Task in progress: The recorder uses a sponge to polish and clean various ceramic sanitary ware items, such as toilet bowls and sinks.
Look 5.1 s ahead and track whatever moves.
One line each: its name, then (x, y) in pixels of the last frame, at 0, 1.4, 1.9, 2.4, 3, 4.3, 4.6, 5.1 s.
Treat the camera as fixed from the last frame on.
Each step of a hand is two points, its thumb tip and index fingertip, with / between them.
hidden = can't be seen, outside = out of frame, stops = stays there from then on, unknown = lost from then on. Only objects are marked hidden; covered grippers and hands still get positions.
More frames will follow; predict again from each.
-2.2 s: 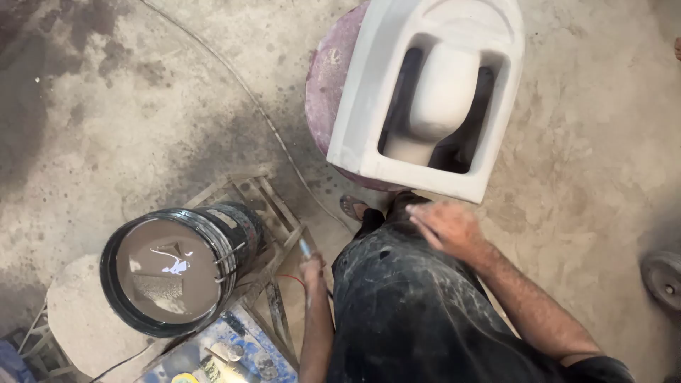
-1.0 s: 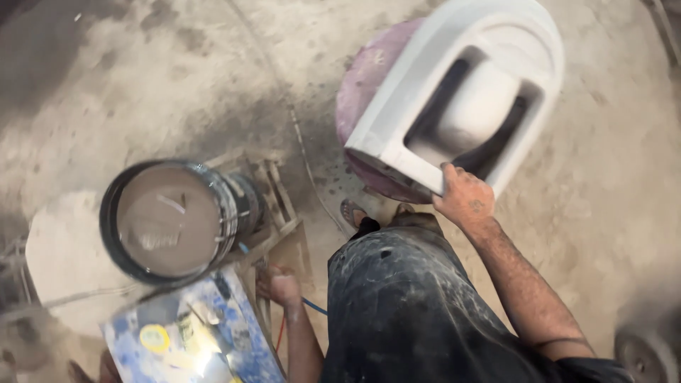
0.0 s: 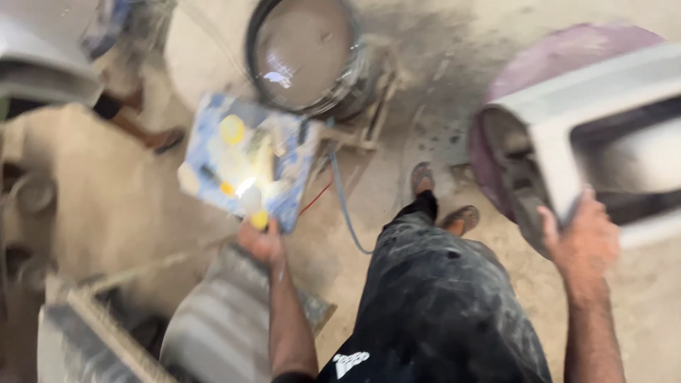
white ceramic toilet bowl: (596, 154) (671, 177) (653, 174) (639, 173) (639, 171) (601, 148) (577, 154) (587, 135)
round purple turntable: (564, 122) (528, 108) stops
yellow work lamp with red cord: (254, 207) (550, 219) (536, 200) (547, 182) hidden (427, 212) (308, 216) (210, 188)
left hand: (271, 217)/(251, 218) (536, 239)/(545, 212) (519, 218)/(518, 195) (530, 196)/(529, 175) (518, 183)/(513, 165) (414, 231)/(413, 203) (311, 237)/(298, 226) (226, 206)/(201, 206)
right hand: (540, 212)/(588, 195) (554, 225)/(599, 211) (547, 226)/(593, 213) (543, 225)/(585, 213) (542, 221)/(583, 210) (549, 214)/(590, 197) (588, 228)/(620, 206) unknown

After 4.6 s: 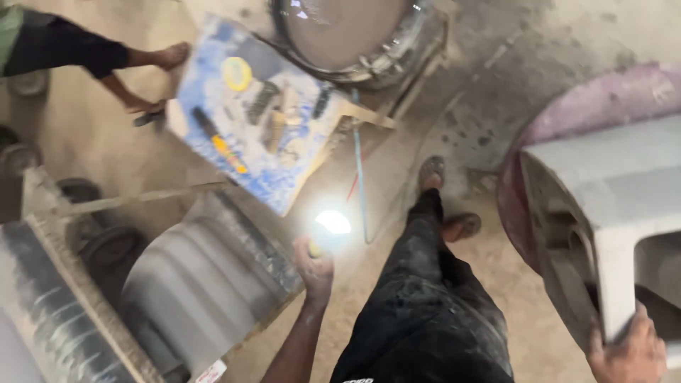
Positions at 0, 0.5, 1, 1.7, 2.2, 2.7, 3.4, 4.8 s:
white ceramic toilet bowl: (612, 239) (636, 213) (657, 191) (675, 189) outside outside outside outside
round purple turntable: (580, 160) (580, 160) (512, 167) (527, 194) (557, 199) (573, 224) hidden outside
yellow work lamp with red cord: (327, 232) (233, 174) (204, 144) hidden hidden hidden hidden hidden
yellow-brown sponge: (339, 15) (339, 15) (339, 15) (339, 15) (284, 25) outside outside outside
left hand: (323, 251)/(314, 237) (245, 194)/(220, 189) (250, 72)/(242, 58) (275, 24)/(277, 19) (291, 13)/(293, 5) outside outside outside

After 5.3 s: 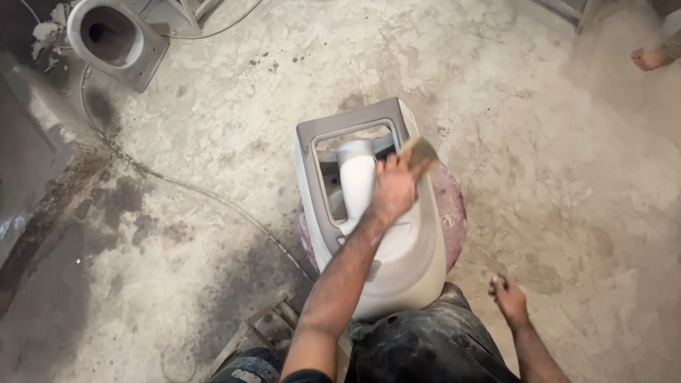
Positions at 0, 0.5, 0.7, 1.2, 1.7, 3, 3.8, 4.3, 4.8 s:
yellow-brown sponge: (417, 156) (343, 239) (344, 215) (431, 229) (327, 231) (354, 209) (360, 122) (348, 206) (321, 194)
left hand: (409, 190)/(427, 160) (341, 260)/(352, 252) (342, 233)/(342, 210) (423, 250)/(433, 225) (313, 253)/(311, 222) (346, 227)/(349, 208) (355, 142)/(365, 133) (357, 212)/(357, 203) (317, 220)/(326, 180)
right hand: (494, 277)/(496, 273) (477, 272)/(478, 269) (490, 297)/(491, 300) (480, 283)/(480, 282) (483, 300)/(484, 300) (489, 301)/(491, 302) (490, 299)/(488, 301) (492, 293)/(490, 295) (493, 299)/(492, 303)

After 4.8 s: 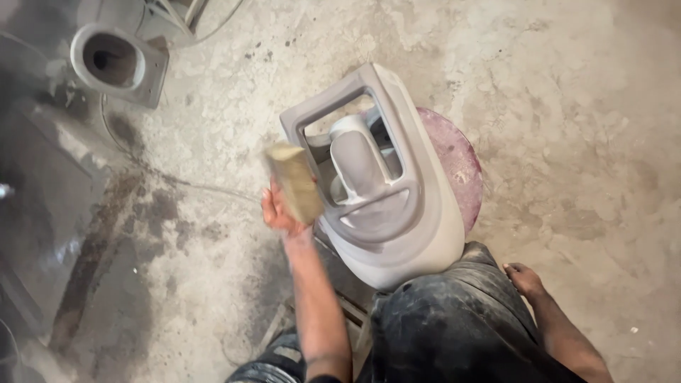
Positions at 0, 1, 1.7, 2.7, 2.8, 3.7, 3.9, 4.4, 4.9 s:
white ceramic toilet bowl: (376, 179) (376, 179) (376, 179) (376, 179) (376, 179) (376, 179) (313, 175) (306, 186) (298, 193)
round purple turntable: (415, 178) (415, 178) (415, 178) (415, 178) (415, 178) (415, 178) (415, 178) (307, 196) (297, 211)
yellow-brown sponge: (295, 183) (391, 201) (318, 195) (319, 208) (369, 204) (362, 225) (297, 260) outside outside
left hand: (290, 209)/(295, 168) (386, 222)/(391, 196) (318, 218)/(318, 194) (329, 235)/(311, 203) (367, 225)/(362, 194) (369, 239)/(359, 218) (289, 272)/(284, 260) outside outside
right hand: (504, 266)/(505, 270) (499, 260)/(499, 262) (495, 259)/(499, 258) (489, 237)/(491, 237) (490, 239)/(492, 239) (433, 185)/(436, 178) (397, 151)/(409, 128) (381, 151)/(386, 100) (379, 139)/(361, 94)

